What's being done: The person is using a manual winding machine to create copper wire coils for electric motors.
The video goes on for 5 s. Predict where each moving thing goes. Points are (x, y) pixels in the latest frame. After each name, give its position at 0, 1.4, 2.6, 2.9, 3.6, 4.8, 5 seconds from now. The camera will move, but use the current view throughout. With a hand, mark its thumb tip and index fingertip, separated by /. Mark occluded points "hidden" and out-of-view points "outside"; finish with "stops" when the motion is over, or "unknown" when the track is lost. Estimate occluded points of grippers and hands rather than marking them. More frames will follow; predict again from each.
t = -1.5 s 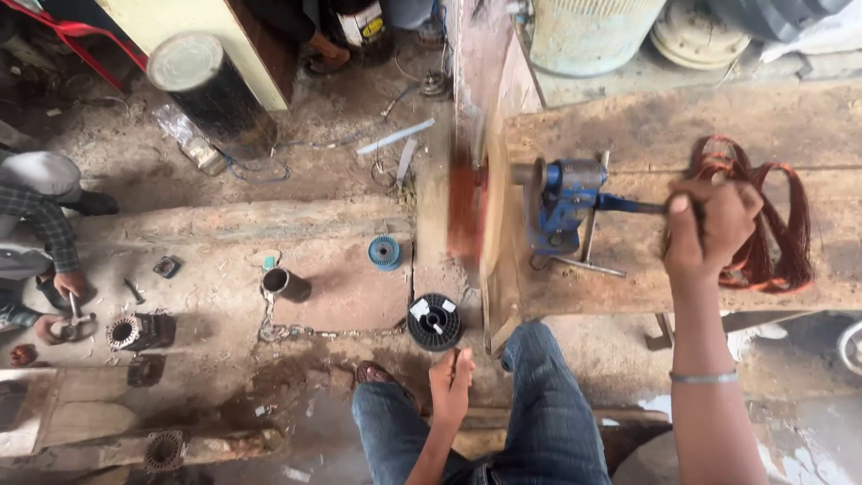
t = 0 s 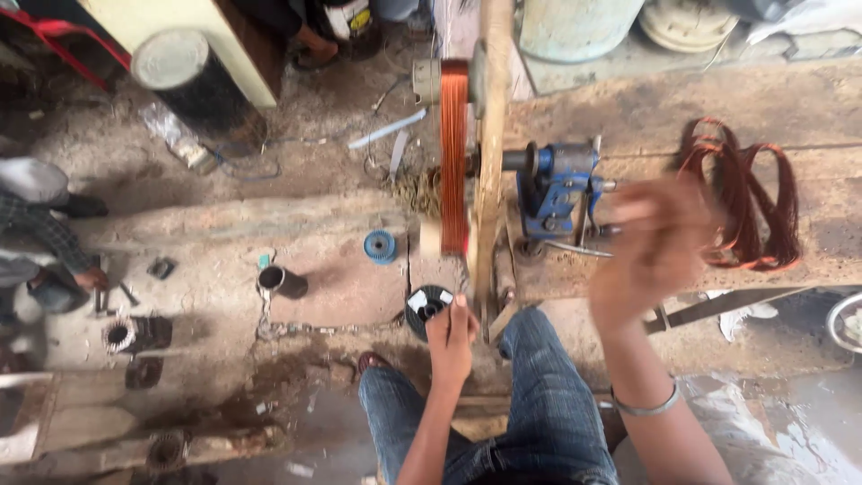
wooden winding frame with pegs: (490, 168) (502, 98) hidden hidden (490, 184) (488, 119) (488, 119)
left hand: (459, 299)/(475, 326) (458, 156)/(453, 125) (413, 165)/(420, 120) (410, 172)/(418, 123) (450, 214)/(440, 213) (454, 290)/(464, 285) (441, 214)/(443, 213)
right hand: (635, 203)/(642, 201) (420, 234)/(411, 152) (434, 170)/(447, 162) (446, 154)/(457, 157) (527, 298)/(532, 294) (577, 214)/(577, 191) (545, 175)/(544, 173)

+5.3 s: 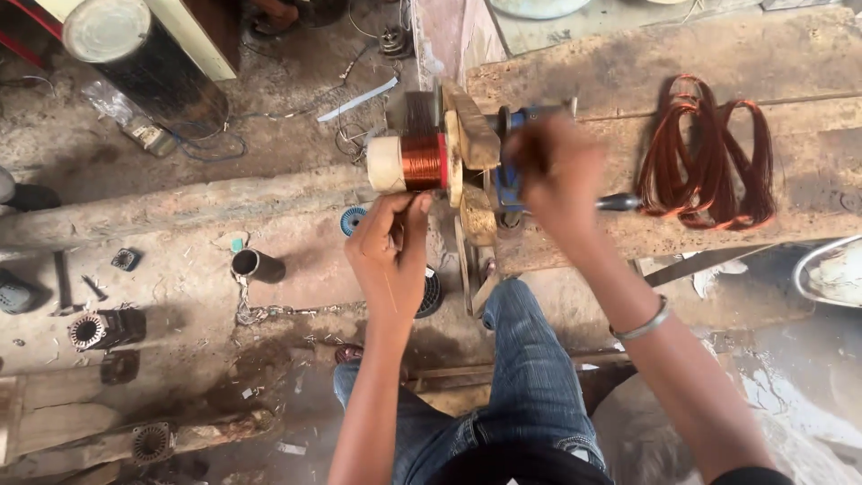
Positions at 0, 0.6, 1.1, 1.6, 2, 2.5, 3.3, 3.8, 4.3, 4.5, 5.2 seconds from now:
copper wire coil: (420, 158) (420, 158) (399, 108) (395, 122) (401, 127) (358, 138) (475, 322) (453, 303) (466, 291) (474, 328) (479, 311)
left hand: (421, 203)/(420, 203) (402, 58)/(422, 77) (350, 12)/(381, 59) (402, 37)/(411, 57) (410, 23)/(413, 51) (268, 38)/(312, 76) (468, 295)/(459, 290) (454, 297)/(456, 288) (463, 279)/(460, 275) (459, 275)/(462, 274) (442, 276)/(450, 265)
right hand: (520, 182)/(527, 178) (404, 243)/(444, 159) (426, 214)/(424, 166) (427, 165)/(392, 158) (414, 173)/(394, 174) (407, 185)/(394, 189) (483, 280)/(479, 286) (483, 304)/(469, 281) (470, 270)/(476, 272) (471, 257)/(479, 263) (480, 276)/(461, 257)

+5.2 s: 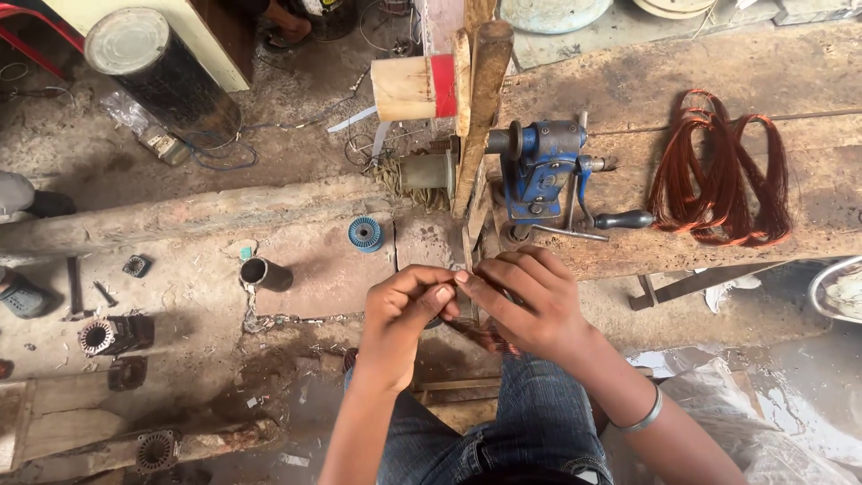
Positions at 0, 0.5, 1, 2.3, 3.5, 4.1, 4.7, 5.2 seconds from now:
winding machine crank handle: (624, 221) (624, 221) (624, 221) (624, 221) (636, 225) (680, 104) (599, 111) (591, 219)
wooden winding frame with pegs: (478, 110) (478, 110) (478, 110) (478, 110) (459, 185) (471, 172) (460, 158) (455, 139)
copper wire coil: (482, 327) (474, 297) (472, 311) (769, 129) (686, 165) stops
copper wire coil: hidden hidden hidden hidden hidden hidden (421, 159) (424, 140)
left hand: (445, 289)/(453, 278) (454, 274)/(462, 268) (456, 291)/(463, 287) (324, 212)/(331, 199) (435, 329)/(451, 341) (443, 337)/(453, 355) stops
right hand: (483, 290)/(463, 272) (486, 259)/(484, 251) (477, 288)/(487, 307) (771, 255)/(759, 252) (592, 215)/(592, 170) (671, 67)/(659, 90) (592, 106)/(592, 93) (581, 218)/(585, 202)

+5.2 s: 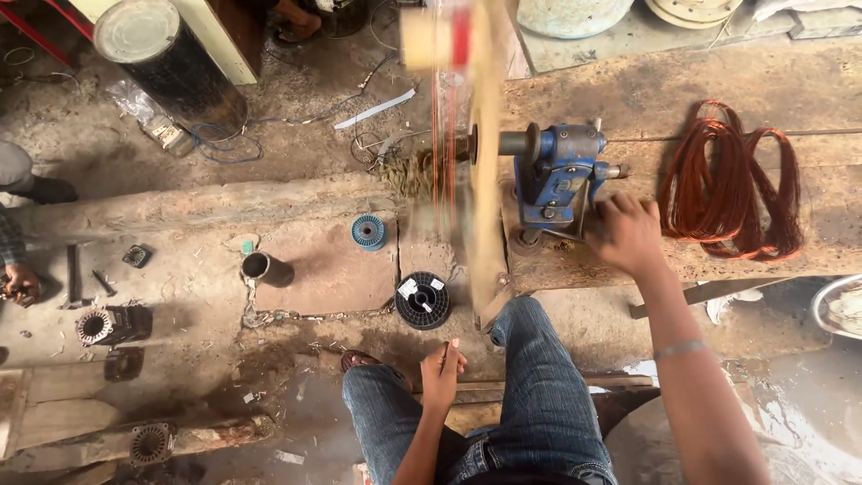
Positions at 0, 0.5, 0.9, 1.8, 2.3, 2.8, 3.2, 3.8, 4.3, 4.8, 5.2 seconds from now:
winding machine crank handle: (613, 226) (709, 174) (624, 119) (701, 101) (617, 207) (708, 130) (623, 159) (696, 138) (619, 198) (694, 151) (624, 143)
wooden winding frame with pegs: (485, 141) (486, 159) (486, 158) (489, 151) (487, 166) (495, 171) (489, 141) (486, 161) (487, 157) (485, 164) (485, 149)
copper wire coil: (443, 141) (454, 140) (451, 173) (449, 137) (461, 164) (454, 153) (443, 141) (448, 166) (456, 153) (455, 153) (460, 136)
right hand: (601, 225)/(605, 209) (694, 165)/(690, 159) (617, 123)/(608, 111) (699, 99)/(704, 80) (602, 205)/(611, 196) (694, 116)/(692, 112) (602, 156)/(603, 138) (698, 129)/(678, 117) (604, 194)/(604, 178) (706, 142)/(677, 138) (602, 144)/(605, 140)

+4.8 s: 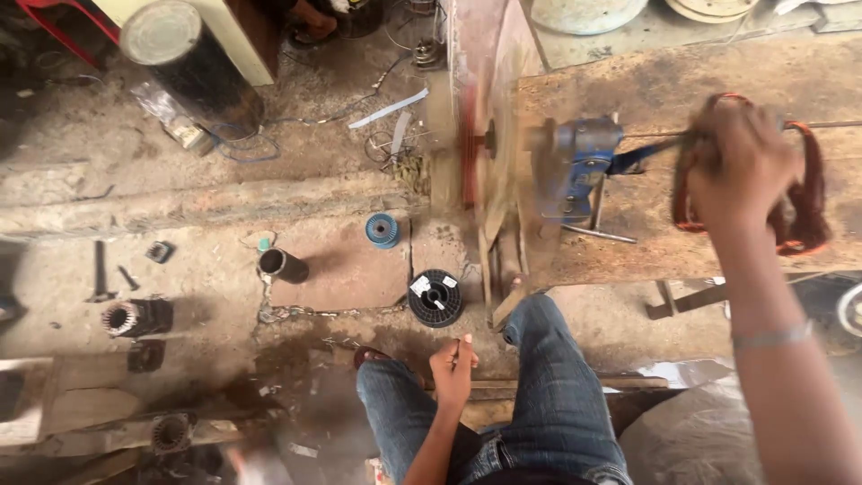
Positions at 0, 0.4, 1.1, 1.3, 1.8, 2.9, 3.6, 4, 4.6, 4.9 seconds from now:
winding machine crank handle: (714, 141) (641, 137) (699, 97) (640, 107) (687, 230) (705, 206) (633, 210) (713, 163) (626, 206) (692, 232)
wooden winding frame with pegs: (501, 155) (502, 144) (506, 163) (503, 163) (499, 170) (503, 172) (498, 145) (503, 145) (503, 140) (499, 153)
copper wire coil: (470, 148) (474, 132) (465, 152) (464, 152) (459, 156) (460, 160) (463, 114) (470, 133) (463, 141) (464, 149)
right hand: (726, 132)/(696, 129) (618, 139)/(621, 134) (704, 101)/(687, 95) (636, 100)/(629, 97) (678, 226)/(659, 216) (685, 181)/(681, 184) (606, 210)/(624, 199) (706, 141)/(709, 149) (601, 204)/(618, 185) (665, 212)/(675, 223)

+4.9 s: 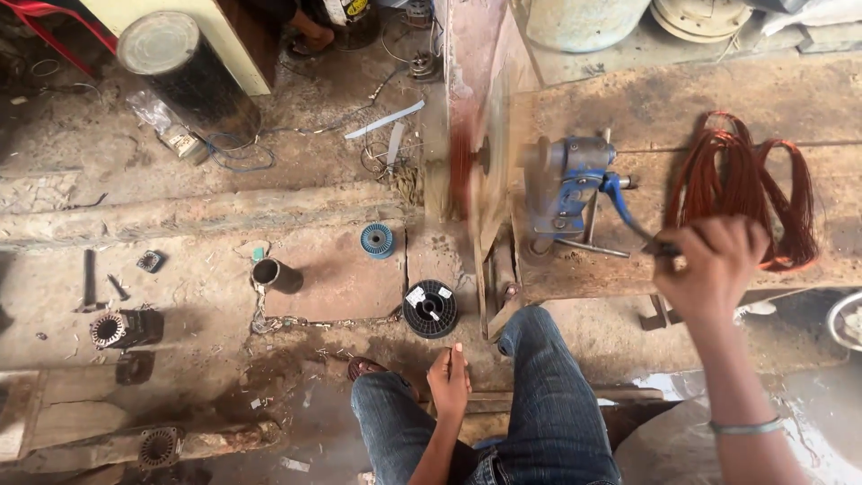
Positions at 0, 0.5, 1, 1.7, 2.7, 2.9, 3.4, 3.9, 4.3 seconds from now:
winding machine crank handle: (684, 251) (645, 128) (671, 255) (616, 209) (626, 158) (619, 209) (645, 224) stops
wooden winding frame with pegs: (496, 168) (494, 161) (494, 156) (494, 171) (509, 183) (501, 163) (512, 199) (510, 207) (511, 200)
copper wire coil: (461, 164) (455, 149) (455, 129) (455, 151) (461, 178) (459, 150) (465, 180) stops
left hand: (457, 349)/(464, 371) (457, 350)/(465, 370) (461, 346)/(468, 368) (462, 346)/(468, 370) (456, 320)/(464, 354) (459, 305)/(467, 342) (466, 296)/(485, 330) (451, 294)/(469, 320) (428, 247)/(414, 217)
right hand: (658, 230)/(668, 240) (617, 162)/(618, 110) (629, 249)/(644, 246) (588, 210)/(602, 195) (607, 175)/(611, 143) (587, 213)/(610, 186) (568, 265)/(593, 228) (545, 229)/(536, 216) (551, 216)/(549, 202)

